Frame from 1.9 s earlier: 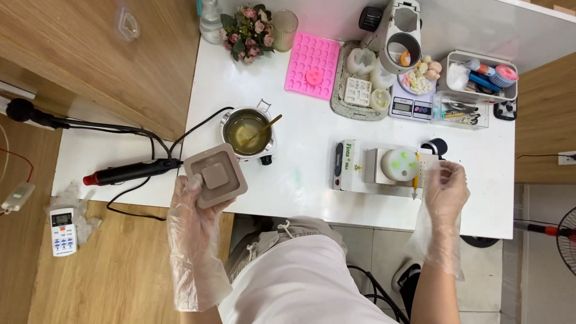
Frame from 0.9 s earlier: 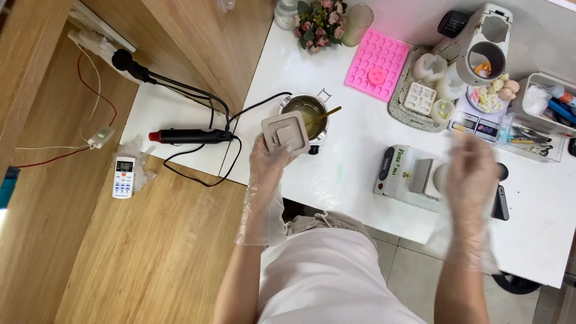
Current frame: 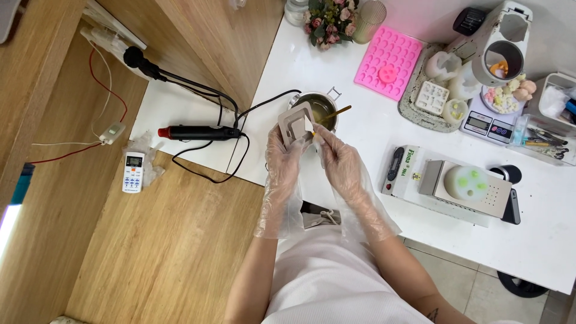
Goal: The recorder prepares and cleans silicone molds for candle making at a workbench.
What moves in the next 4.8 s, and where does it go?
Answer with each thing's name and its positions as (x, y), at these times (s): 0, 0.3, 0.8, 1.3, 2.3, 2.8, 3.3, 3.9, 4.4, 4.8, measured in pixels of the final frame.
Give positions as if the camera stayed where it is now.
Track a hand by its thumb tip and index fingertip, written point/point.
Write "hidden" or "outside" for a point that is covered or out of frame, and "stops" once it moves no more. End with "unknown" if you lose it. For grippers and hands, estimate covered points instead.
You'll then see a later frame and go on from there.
square taupe silicone mold: (297, 125) (297, 127) (296, 131) (297, 131) (276, 130) (280, 134) (274, 136) (276, 135) (284, 136) (293, 134)
small metal spatula with yellow handle: (311, 131) (311, 131) (309, 135) (307, 136) (327, 122) (330, 128) (338, 134) (337, 128) (341, 133) (325, 133)
left hand: (300, 140)/(288, 121) (296, 143)/(288, 122) (293, 147)/(287, 125) (294, 148)/(288, 126) (278, 143)/(266, 126) (282, 148)/(272, 130) (277, 150)/(265, 132) (279, 149)/(269, 131) (284, 149)/(274, 131) (288, 153)/(277, 124)
right hand: (322, 142)/(316, 125) (320, 141)/(315, 122) (320, 145)/(315, 128) (317, 147)/(311, 130) (329, 128)/(333, 126) (333, 136)/(335, 124) (345, 142)/(345, 131) (342, 134)/(344, 124) (351, 138)/(348, 137) (343, 143)/(335, 128)

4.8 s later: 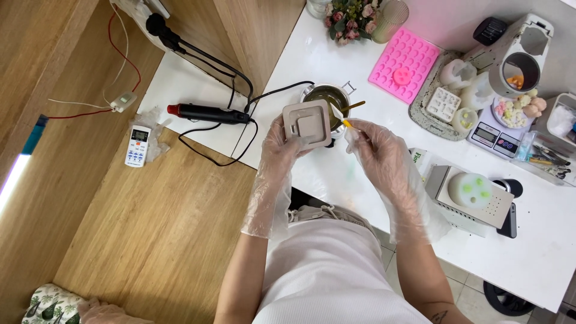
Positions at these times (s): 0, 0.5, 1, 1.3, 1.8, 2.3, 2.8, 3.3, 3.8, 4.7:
square taupe silicone mold: (307, 125) (302, 128) (299, 129) (294, 137) (308, 129) (316, 110) (316, 116) (306, 113) (306, 107) (307, 102)
small metal spatula with yellow handle: (345, 121) (344, 118) (337, 129) (343, 125) (347, 118) (363, 124) (358, 124) (364, 117) (355, 114) (352, 100)
left hand: (301, 142)/(291, 114) (297, 138)/(298, 120) (273, 125)/(290, 98) (262, 112)/(288, 99) (275, 101)/(309, 108) (295, 81)/(314, 82) (300, 90)/(313, 89) (291, 91)/(303, 95) (294, 81)/(305, 85) (293, 74)/(305, 73)
right hand: (358, 136)/(351, 121) (354, 133)/(350, 114) (345, 144)/(341, 129) (355, 144)/(347, 123) (361, 136)/(353, 113) (373, 140)/(367, 119) (371, 138)/(363, 117) (371, 128)/(370, 118) (365, 126)/(360, 108) (363, 114)/(355, 88)

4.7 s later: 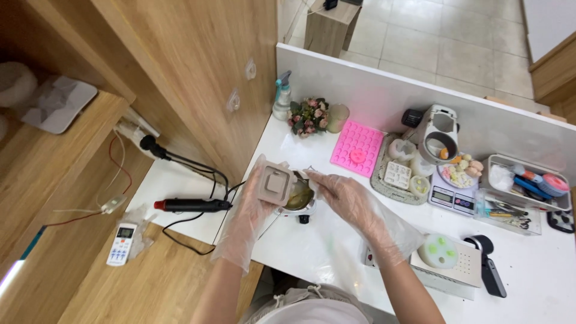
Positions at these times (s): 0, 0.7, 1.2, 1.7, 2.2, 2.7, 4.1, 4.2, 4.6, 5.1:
small metal spatula with yellow handle: (308, 178) (299, 173) (296, 181) (296, 187) (296, 193) (296, 191) (293, 180) (292, 182) (292, 182) (293, 187)
left hand: (260, 164)/(272, 162) (259, 161)/(267, 156) (259, 159)/(266, 154) (261, 161)/(277, 160) (262, 159)/(270, 156) (265, 159)/(272, 155) (288, 168)/(289, 171) (288, 169)/(290, 171) (289, 168)/(291, 177) (288, 170)/(289, 181)
right hand: (318, 188)/(308, 169) (306, 183)/(300, 172) (303, 189)/(299, 180) (305, 194)/(296, 184) (303, 199)/(296, 188) (305, 202)/(298, 186) (311, 191)/(298, 175) (310, 193)/(295, 178) (308, 191)/(298, 174) (305, 196)/(305, 189)

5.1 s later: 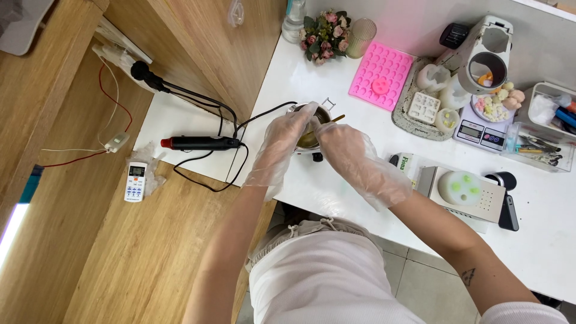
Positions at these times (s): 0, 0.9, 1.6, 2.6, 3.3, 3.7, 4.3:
small metal spatula with yellow handle: (314, 127) (315, 126) (315, 135) (308, 141) stops
left hand: (312, 109)/(311, 121) (312, 105)/(310, 120) (310, 110)/(308, 114) (304, 112)/(300, 112) (304, 99)/(304, 96) (303, 102)/(306, 97) (300, 106)/(301, 105)
right hand: (328, 138)/(328, 129) (336, 141)/(318, 116) (319, 140)/(328, 145) (313, 148)/(313, 144) (309, 144)/(310, 142) (310, 144)/(311, 143) (314, 151)/(311, 142)

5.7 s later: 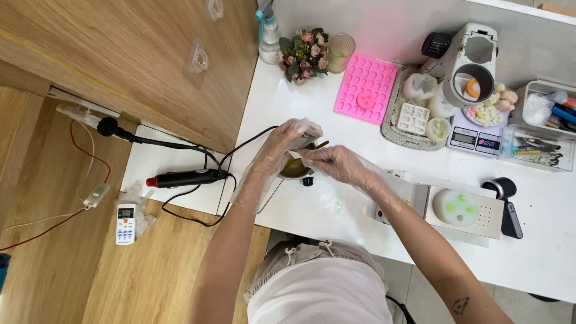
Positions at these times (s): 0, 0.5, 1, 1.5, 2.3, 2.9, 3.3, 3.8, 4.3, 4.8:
square taupe silicone mold: (304, 139) (302, 133) (260, 165) (260, 195) (261, 194) (272, 183) (273, 183) (280, 184) (278, 186) (276, 183)
small metal spatula with yellow handle: (300, 157) (307, 162) (318, 162) (328, 168) (302, 173) (293, 165) (293, 171) (299, 171) (294, 171) (292, 170)
left hand: (303, 127)/(309, 129) (307, 128)/(310, 125) (244, 150)/(257, 142) (243, 184)/(249, 173) (223, 183)/(266, 169) (256, 164)/(276, 155) (271, 158)/(286, 155) (276, 163)/(296, 175) (276, 162)/(290, 177) (275, 165)/(288, 179)
right hand: (309, 166)/(302, 155) (322, 170)/(309, 160) (325, 168)/(322, 158) (339, 175)/(333, 163) (317, 188)/(307, 168) (312, 170)/(303, 157) (323, 169)/(292, 153) (330, 177)/(331, 170) (322, 180)/(313, 164) (316, 172)/(299, 162)

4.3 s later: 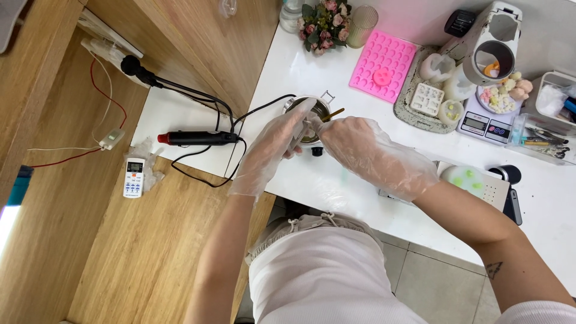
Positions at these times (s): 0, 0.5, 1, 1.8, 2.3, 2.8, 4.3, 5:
left hand: (303, 104)/(311, 129) (299, 112)/(308, 133) (296, 114)/(302, 124) (302, 113)/(309, 120) (296, 114)/(303, 114) (292, 116)/(300, 116) (280, 105)/(289, 100) (277, 108)/(292, 106)
right hand: (341, 138)/(333, 122) (335, 132)/(318, 121) (337, 140)/(346, 145) (330, 129)/(338, 130) (326, 131)/(340, 135) (324, 133)/(336, 137) (332, 150)/(328, 139) (335, 145)/(320, 123)

